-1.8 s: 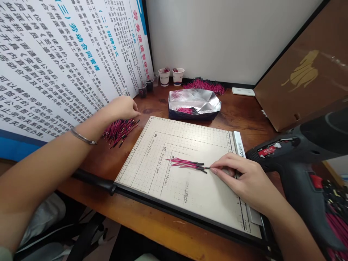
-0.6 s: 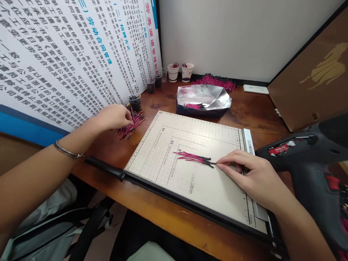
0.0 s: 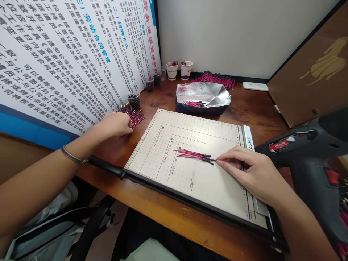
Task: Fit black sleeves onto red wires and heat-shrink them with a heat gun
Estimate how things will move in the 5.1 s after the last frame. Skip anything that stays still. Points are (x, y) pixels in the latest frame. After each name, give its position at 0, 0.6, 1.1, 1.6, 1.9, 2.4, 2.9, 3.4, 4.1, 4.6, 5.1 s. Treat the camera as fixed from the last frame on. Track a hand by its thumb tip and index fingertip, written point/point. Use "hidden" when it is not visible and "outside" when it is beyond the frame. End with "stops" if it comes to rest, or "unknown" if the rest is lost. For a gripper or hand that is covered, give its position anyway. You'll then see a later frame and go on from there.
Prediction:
red wire with black sleeve: hidden hidden hidden hidden hidden (201, 159) (201, 159) (201, 159) (204, 158) (209, 152) (209, 154)
left hand: (129, 131)/(124, 134) (125, 130)/(132, 130) (127, 131)/(129, 135) (132, 92)/(129, 92) (139, 95)/(132, 94) (201, 138)/(194, 139) (202, 158)/(198, 156) (205, 150)/(204, 153) (195, 156)/(192, 158) (208, 152)/(197, 152) (211, 157)/(203, 159)
right hand: (216, 158)/(216, 163) (217, 157)/(217, 164) (217, 157)/(217, 164) (219, 159)/(216, 164) (220, 159)/(216, 164) (220, 161)/(218, 165) (219, 162)/(217, 166) (221, 164)/(218, 168) (221, 160)/(219, 165) (226, 157)/(224, 162) (224, 156)/(217, 159)

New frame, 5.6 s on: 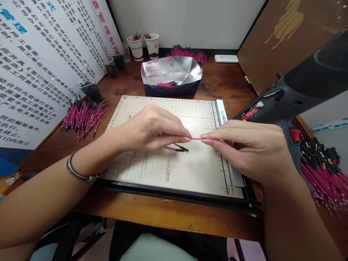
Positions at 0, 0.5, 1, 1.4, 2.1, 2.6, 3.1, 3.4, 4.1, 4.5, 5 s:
red wire with black sleeve: (194, 138) (191, 139) (191, 139) (188, 138) (181, 156) stops
red wire with black sleeve: hidden hidden hidden hidden hidden (173, 143) (178, 143) (179, 141) (180, 141) (180, 143) (185, 136)
left hand: (188, 140)/(189, 147) (187, 141)/(181, 144) (190, 144)/(187, 142) (188, 144)/(184, 142) (169, 147)/(170, 152) (178, 148)/(176, 151) (186, 147)/(182, 150) (183, 143)/(182, 147) (187, 145)/(185, 146) (184, 143)/(184, 149) (186, 139)/(187, 143)
right hand: (205, 137)/(198, 145) (204, 137)/(199, 144) (203, 136)/(199, 142) (202, 138)/(197, 143) (192, 153)/(193, 157) (190, 151)/(187, 150) (194, 142)/(189, 147) (193, 141)/(189, 144) (196, 140)/(192, 145) (197, 141)/(193, 147) (199, 136)/(197, 140)

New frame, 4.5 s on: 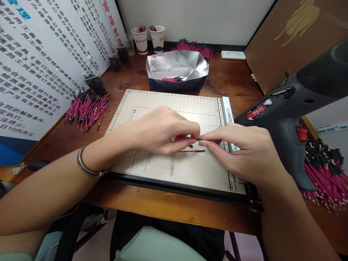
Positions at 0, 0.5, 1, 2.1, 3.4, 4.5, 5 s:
red wire with black sleeve: (186, 138) (191, 132) (192, 132) (197, 133) (201, 134) (207, 134) (206, 131)
left hand: (190, 139)/(190, 145) (192, 135)/(193, 139) (193, 134)/(195, 138) (188, 132)/(193, 134) (195, 136)/(202, 139) (200, 136)/(200, 145) (195, 131)/(171, 145)
right hand: (203, 138)/(199, 143) (206, 132)/(203, 136) (206, 131)/(206, 136) (207, 132)/(207, 139) (210, 133)/(209, 140) (214, 136)/(214, 141) (217, 132)/(217, 140)

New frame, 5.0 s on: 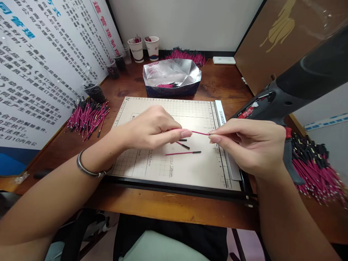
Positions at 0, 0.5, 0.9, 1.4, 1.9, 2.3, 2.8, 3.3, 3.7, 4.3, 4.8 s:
red wire with black sleeve: (200, 133) (198, 138) (191, 147) (184, 151) stops
red wire with black sleeve: hidden hidden (176, 143) (176, 143) (176, 143) (176, 143) (179, 142) (183, 141) (182, 147) (182, 140) (183, 140)
left hand: (190, 134)/(169, 148) (182, 141)/(174, 141) (179, 145)/(172, 147) (176, 144)/(173, 150) (174, 154)/(168, 153) (175, 141)/(173, 140) (176, 136)/(173, 140) (167, 137)/(166, 139) (168, 137)/(169, 138) (179, 138)/(172, 141) (181, 140)/(173, 146)
right hand: (210, 134)/(210, 141) (206, 138)/(207, 145) (199, 146)/(200, 152) (197, 148)/(197, 152) (195, 153)/(200, 157) (197, 146)/(198, 152) (195, 145)/(195, 150) (201, 144)/(201, 150) (201, 146)/(201, 152) (199, 138)/(198, 142) (196, 141)/(191, 143)

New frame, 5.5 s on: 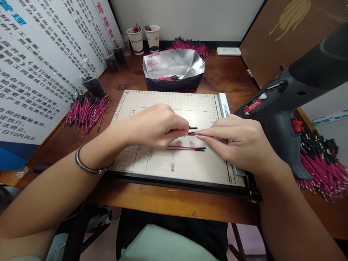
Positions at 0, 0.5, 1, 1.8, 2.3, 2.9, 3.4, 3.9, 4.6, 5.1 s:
red wire with black sleeve: (189, 133) (188, 134) (185, 139) (186, 144) stops
left hand: (180, 132)/(179, 141) (183, 131)/(164, 138) (180, 129)/(170, 136) (176, 136)/(175, 139) (174, 132)/(173, 138) (177, 136)/(174, 139) (179, 137)/(175, 138) (182, 133)/(178, 139) (179, 135)/(172, 140) (180, 130)/(172, 134)

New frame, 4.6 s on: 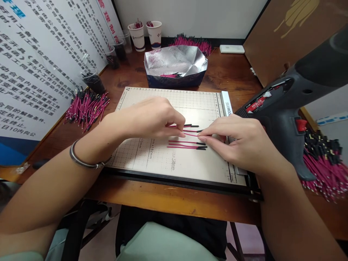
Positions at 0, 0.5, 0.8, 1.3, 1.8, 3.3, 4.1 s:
red wire with black sleeve: (187, 130) (187, 130) (187, 130) (189, 133) (188, 140) stops
red wire with black sleeve: (183, 125) (183, 125) (183, 125) (183, 125) (184, 125) (192, 127) (193, 130)
left hand: (181, 133)/(173, 138) (181, 128)/(173, 132) (177, 128)/(177, 131) (176, 129)/(175, 131) (182, 126)/(180, 127) (181, 124)/(180, 129) (180, 127)/(179, 134)
right hand: (201, 135)/(198, 142) (200, 136)/(196, 142) (202, 133)/(200, 138) (200, 134)/(199, 135) (205, 127)/(204, 130) (203, 129)/(199, 133) (204, 130)/(200, 136)

